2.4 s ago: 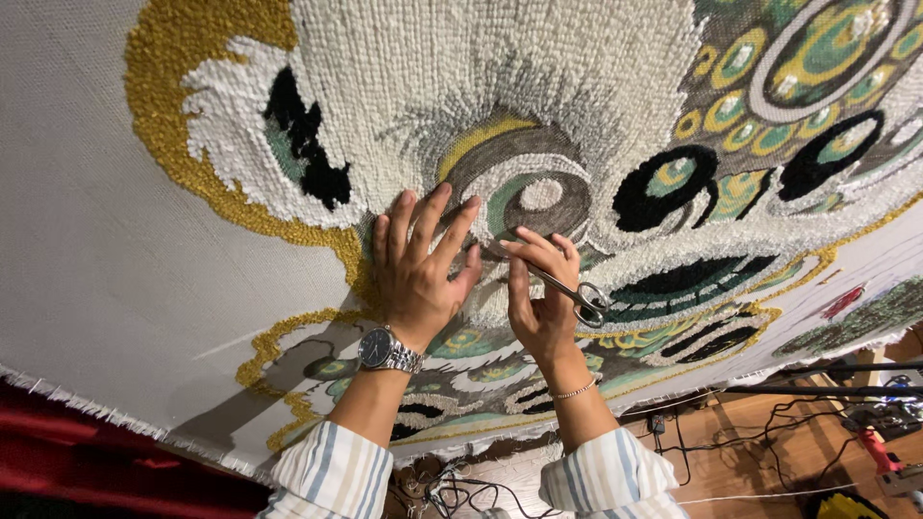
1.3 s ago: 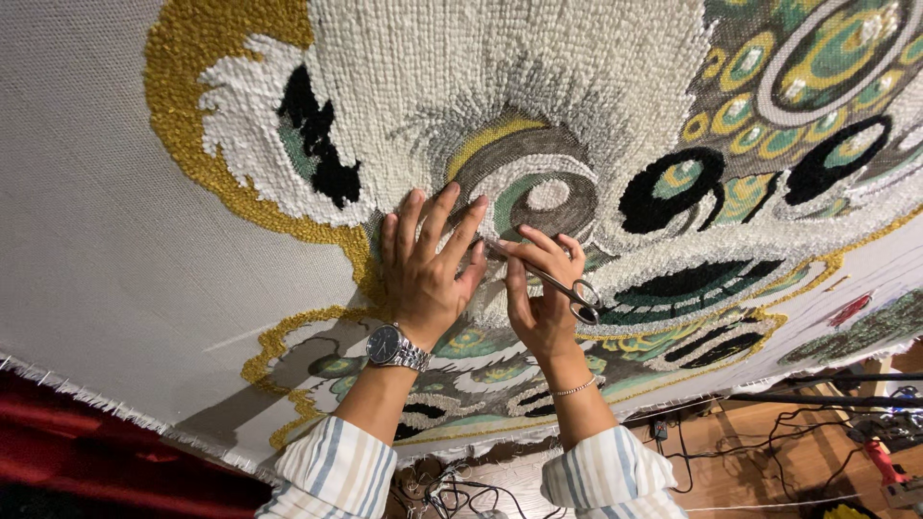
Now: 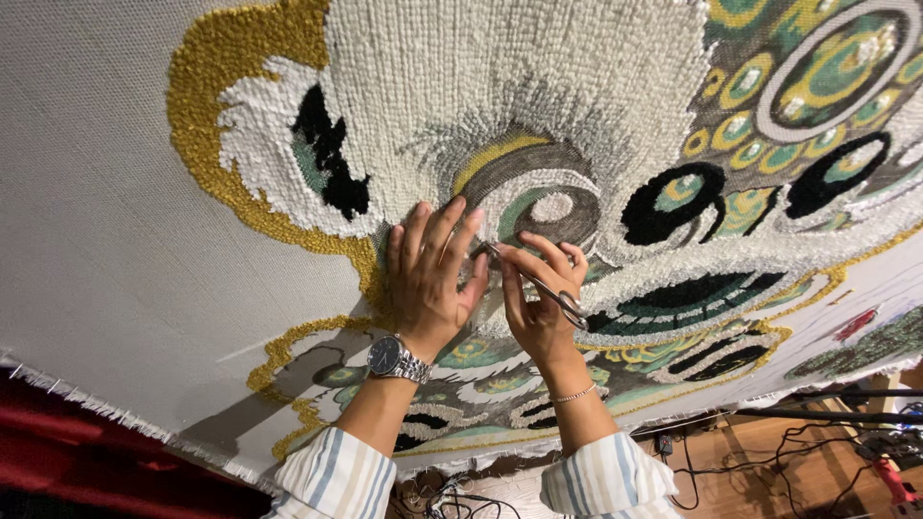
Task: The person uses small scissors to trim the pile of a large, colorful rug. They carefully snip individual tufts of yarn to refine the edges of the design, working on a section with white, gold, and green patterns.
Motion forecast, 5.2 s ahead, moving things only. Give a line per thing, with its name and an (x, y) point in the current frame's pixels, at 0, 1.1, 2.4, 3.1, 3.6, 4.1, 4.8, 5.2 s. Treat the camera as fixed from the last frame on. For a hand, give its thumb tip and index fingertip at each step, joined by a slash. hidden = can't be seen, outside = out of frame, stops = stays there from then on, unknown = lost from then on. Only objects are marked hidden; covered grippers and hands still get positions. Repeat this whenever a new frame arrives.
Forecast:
small silver scissors: (541, 285) (601, 257) (582, 242) (583, 244) (578, 245) (567, 240) (578, 244) (580, 245)
left hand: (485, 259)/(475, 213) (513, 229)/(494, 180) (506, 220)/(503, 165) (505, 221)/(504, 167) (506, 219)/(502, 167) (505, 221)/(501, 167) stops
right hand: (507, 262)/(503, 252) (554, 231)/(554, 215) (534, 214)/(536, 200) (538, 215)/(538, 202) (532, 215)/(533, 205) (523, 215)/(527, 203) (534, 216)/(535, 206) (534, 216)/(537, 208)

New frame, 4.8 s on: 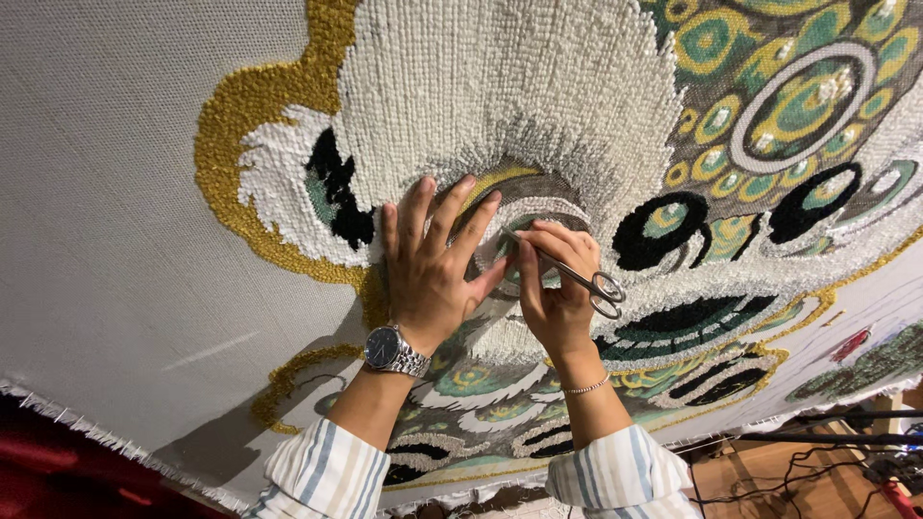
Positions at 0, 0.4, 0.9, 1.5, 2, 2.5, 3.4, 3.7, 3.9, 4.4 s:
left hand: (507, 260)/(494, 201) (506, 254)/(495, 204) (511, 244)/(494, 203) (506, 235)/(499, 202) stops
right hand: (526, 247)/(526, 238) (526, 247)/(529, 240) (534, 239)/(537, 231) (533, 235)/(538, 225) (526, 234)/(531, 223) (530, 236)/(534, 225) (534, 238)/(535, 230) (532, 233)/(538, 226) stops

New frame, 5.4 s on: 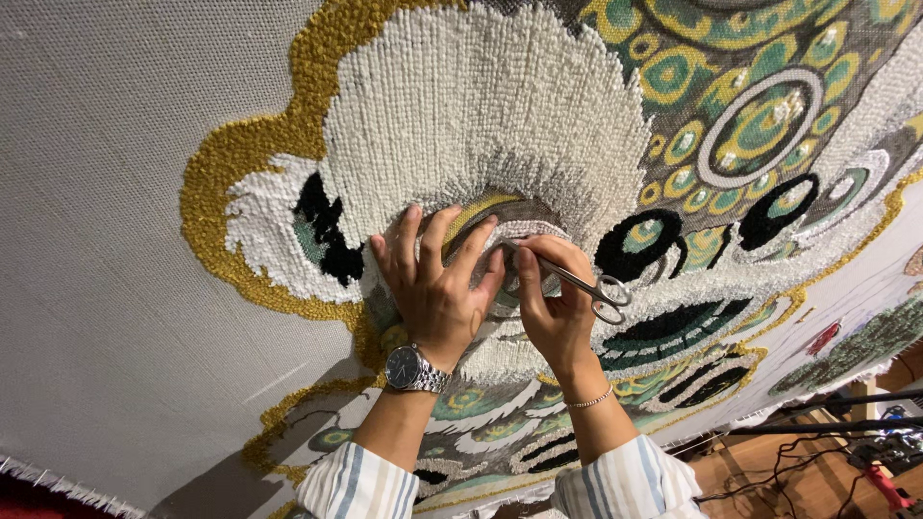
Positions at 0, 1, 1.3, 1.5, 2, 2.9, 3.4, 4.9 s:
small silver scissors: (571, 278) (572, 280) (569, 280) (584, 289) (557, 277) stops
left hand: (499, 253)/(489, 228) (499, 253)/(489, 229) (498, 253)/(487, 229) (500, 254)/(479, 232) (497, 260)/(479, 223) (495, 257)/(477, 224) (495, 256)/(477, 222) (459, 254)/(475, 226)

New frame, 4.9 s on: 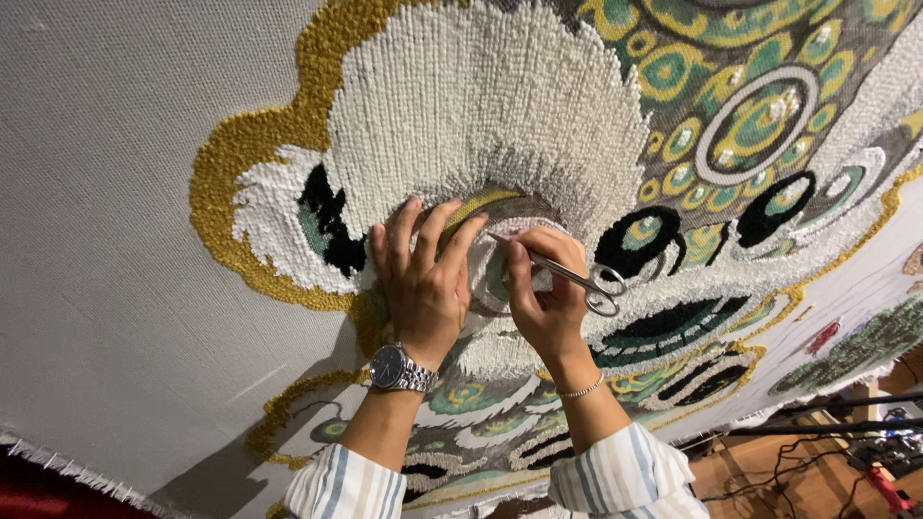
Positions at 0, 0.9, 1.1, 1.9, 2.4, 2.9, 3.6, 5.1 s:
small silver scissors: (558, 268) (542, 270) (545, 275) (532, 276) stops
left hand: (461, 248)/(477, 220) (476, 247)/(473, 220) (471, 248)/(473, 221) (469, 253)/(475, 222) (473, 254)/(473, 223) (472, 256)/(474, 221) (470, 257)/(473, 221) (476, 269)/(471, 222)
right hand: (513, 246)/(517, 237) (499, 250)/(498, 240) (502, 256)/(502, 248) (491, 252)/(492, 243) (492, 252)/(496, 244) (492, 254)/(493, 246) stops

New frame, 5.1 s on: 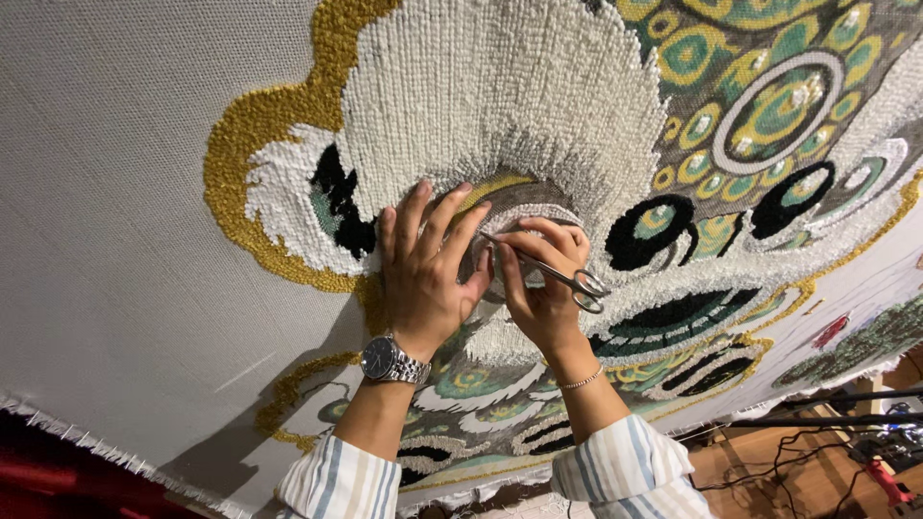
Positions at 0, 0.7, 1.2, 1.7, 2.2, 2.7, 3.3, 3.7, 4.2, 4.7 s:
small silver scissors: (545, 270) (547, 274) (545, 272) (563, 278) (632, 286) (588, 294) (566, 303) (552, 299) (552, 301) (561, 303)
left hand: (486, 256)/(482, 207) (476, 248)/(483, 207) (474, 245)/(481, 207) (463, 242)/(483, 207) (457, 243)/(488, 208) (487, 249)/(486, 206) (486, 252)/(488, 207) (476, 260)/(497, 224) (472, 267)/(495, 234) (470, 269)/(492, 236)
right hand: (502, 245)/(501, 237) (502, 251)/(501, 244) (502, 248)/(502, 243) (516, 254)/(514, 245) (589, 271)/(587, 264) (551, 291)/(549, 276) (527, 283)/(528, 267) stops

